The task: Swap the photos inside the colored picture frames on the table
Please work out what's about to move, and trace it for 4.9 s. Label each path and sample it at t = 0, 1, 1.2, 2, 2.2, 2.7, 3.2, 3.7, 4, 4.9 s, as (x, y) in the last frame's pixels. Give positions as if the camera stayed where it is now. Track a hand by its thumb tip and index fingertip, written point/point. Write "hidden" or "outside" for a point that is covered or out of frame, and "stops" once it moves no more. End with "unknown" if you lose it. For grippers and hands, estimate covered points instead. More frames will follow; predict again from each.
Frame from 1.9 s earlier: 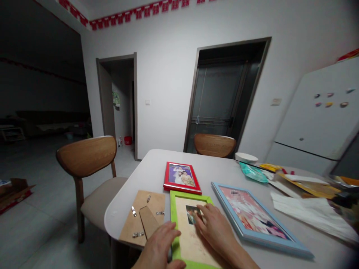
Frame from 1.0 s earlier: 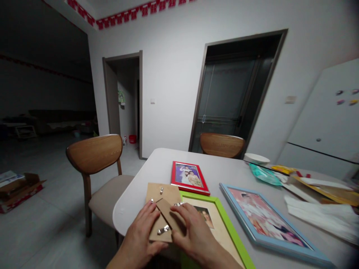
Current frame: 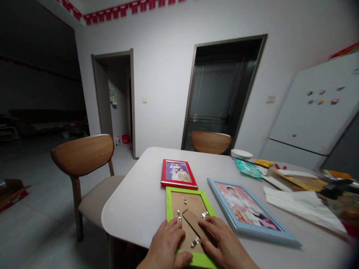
left hand: (191, 261)/(187, 236) outside/(184, 241) unknown
right hand: (205, 235)/(197, 224) (209, 219)/(203, 218) (211, 219)/(205, 220) (182, 201)/(180, 205) (181, 198)/(180, 202) (180, 192)/(182, 194) (179, 213)/(179, 213) (174, 213)/(174, 220) (172, 217)/(175, 226) (193, 247)/(192, 258)

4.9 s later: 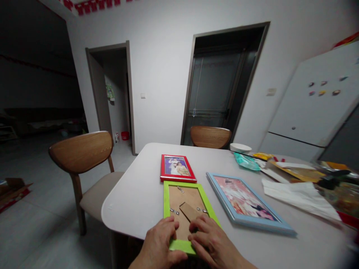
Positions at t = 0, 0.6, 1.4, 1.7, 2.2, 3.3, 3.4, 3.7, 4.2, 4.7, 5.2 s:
green picture frame: (188, 214) (189, 215) (157, 198) (165, 209) (185, 210) (238, 194) (237, 193) (241, 193) (237, 194) stops
red picture frame: (177, 167) (177, 167) (177, 167) (177, 167) (177, 167) (177, 167) (177, 167) (178, 166) (183, 175) (183, 202) (191, 217)
brown backing board with stand: hidden hidden hidden hidden hidden hidden hidden hidden hidden (186, 200) (190, 215)
purple wedding photo with beige card back: (177, 167) (177, 167) (177, 167) (177, 167) (177, 167) (177, 167) (177, 167) (178, 166) (182, 174) hidden hidden
left hand: (182, 260)/(180, 238) (178, 257)/(177, 235) (176, 231)/(162, 196) (144, 228)/(145, 203) (167, 238)/(163, 208) (242, 219)/(222, 190) (239, 220)/(219, 189) (186, 185)/(184, 171) (182, 194)/(183, 189) (177, 200)/(177, 185) (168, 219)/(166, 199)
right hand: (191, 239)/(190, 250) (217, 212)/(210, 202) (167, 208)/(158, 198) (186, 216)/(183, 206) (209, 215)/(204, 202) (259, 197)/(257, 190) (255, 196)/(254, 189) (208, 185)/(205, 176) (197, 178)/(196, 176) (194, 239)/(181, 212) (176, 248)/(163, 227)

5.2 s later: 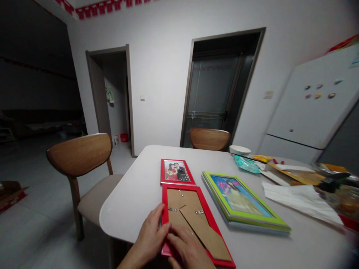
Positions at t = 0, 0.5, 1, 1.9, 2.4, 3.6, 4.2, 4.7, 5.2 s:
brown backing board with stand: (191, 220) (189, 219) (189, 219) (189, 219) (189, 219) (187, 213) (165, 207) stops
left hand: (168, 225)/(166, 204) (167, 229)/(165, 206) (167, 230)/(166, 207) (167, 229)/(167, 206) (167, 230)/(167, 207) (170, 227)/(167, 207) (164, 237)/(163, 210) (165, 234)/(163, 211) (165, 230)/(164, 209)
right hand: (176, 255)/(163, 233) (184, 219)/(179, 214) (174, 202)/(174, 204) (207, 212)/(200, 215) (201, 237)/(187, 230) (199, 223)/(191, 210) (170, 214)/(167, 206) (193, 215)/(190, 205) (211, 219)/(204, 205)

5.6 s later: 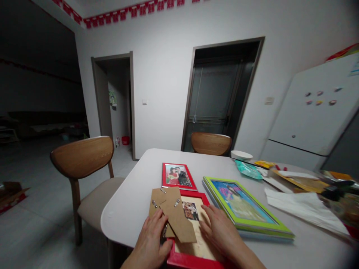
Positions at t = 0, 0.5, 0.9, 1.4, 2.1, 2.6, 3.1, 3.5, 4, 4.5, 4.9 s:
red picture frame: (195, 227) (195, 227) (195, 227) (195, 227) (195, 227) (195, 227) (195, 227) (195, 227) (198, 225) (203, 221) (198, 224)
brown backing board with stand: (167, 212) (167, 211) (172, 217) (173, 217) (172, 215) (183, 212) (149, 208) (140, 207) stops
purple wedding photo with beige card back: (194, 223) (198, 219) (198, 219) (198, 219) (198, 219) (198, 219) (198, 219) (198, 219) (200, 224) hidden (160, 204)
left hand: (168, 241)/(168, 216) (174, 232)/(177, 214) (179, 248)/(183, 233) (179, 245)/(181, 228) (176, 246)/(175, 216) (165, 238)/(173, 211) (141, 232)/(145, 212) (127, 226)/(131, 216) (182, 246)/(180, 222) (205, 241)/(205, 204) (149, 212)/(142, 191)
right hand: (203, 218)/(201, 205) (206, 220)/(201, 210) (199, 220)/(195, 210) (191, 242)/(185, 217) (193, 234)/(186, 210) (204, 229)/(200, 208) (154, 229)/(160, 218) (198, 220)/(196, 215) (215, 218)/(214, 203) (212, 205)/(210, 186) (217, 217)/(213, 200)

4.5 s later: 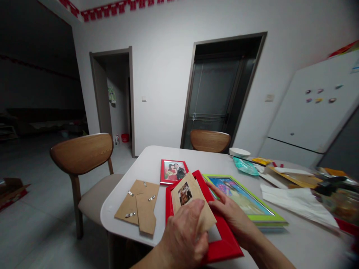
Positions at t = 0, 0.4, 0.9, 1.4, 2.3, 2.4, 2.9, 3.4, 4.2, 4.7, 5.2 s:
red picture frame: (199, 215) (194, 218) (191, 221) stops
purple wedding photo with beige card back: (192, 204) (157, 198) (165, 210) (165, 208) (163, 210) (163, 210) (163, 209) (160, 206) (173, 194) (175, 198) (175, 193)
left hand: (200, 234)/(201, 199) (147, 207)/(141, 187) (152, 228)/(152, 205) (157, 244)/(163, 218) (153, 240)/(164, 216) (154, 240)/(165, 216) (155, 238)/(166, 215) (156, 226)/(167, 213) (165, 202)/(163, 191) (167, 201)/(168, 195) (163, 195)/(162, 189)
right hand: (208, 200)/(206, 182) (212, 212)/(209, 196) (210, 219)/(205, 206) (190, 213)/(187, 209) (184, 215)/(184, 225) (183, 214)/(183, 224) (181, 216)/(180, 220) (179, 215)/(180, 221) (192, 202)/(187, 196) (194, 202)/(189, 195) (188, 206)/(185, 198)

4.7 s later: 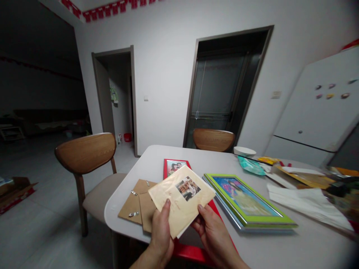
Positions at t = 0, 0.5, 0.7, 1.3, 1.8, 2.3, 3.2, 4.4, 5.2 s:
purple wedding photo with beige card back: (181, 200) (182, 194) (182, 193) (185, 194) (186, 198) (187, 200) (192, 202) stops
left hand: (171, 200)/(172, 195) (166, 194)/(166, 189) (168, 195)/(168, 190) (172, 199)/(172, 192) (171, 200)/(172, 192) (169, 199)/(170, 193) (169, 202)/(170, 204) (169, 204)/(169, 205) (171, 206)/(171, 205)
right hand: (198, 202)/(193, 194) (192, 206)/(189, 198) (192, 206)/(189, 198) (200, 201)/(195, 194) (202, 200)/(195, 196) (204, 201)/(198, 194) (209, 201)/(203, 193) (206, 202)/(201, 191) (208, 199)/(205, 187)

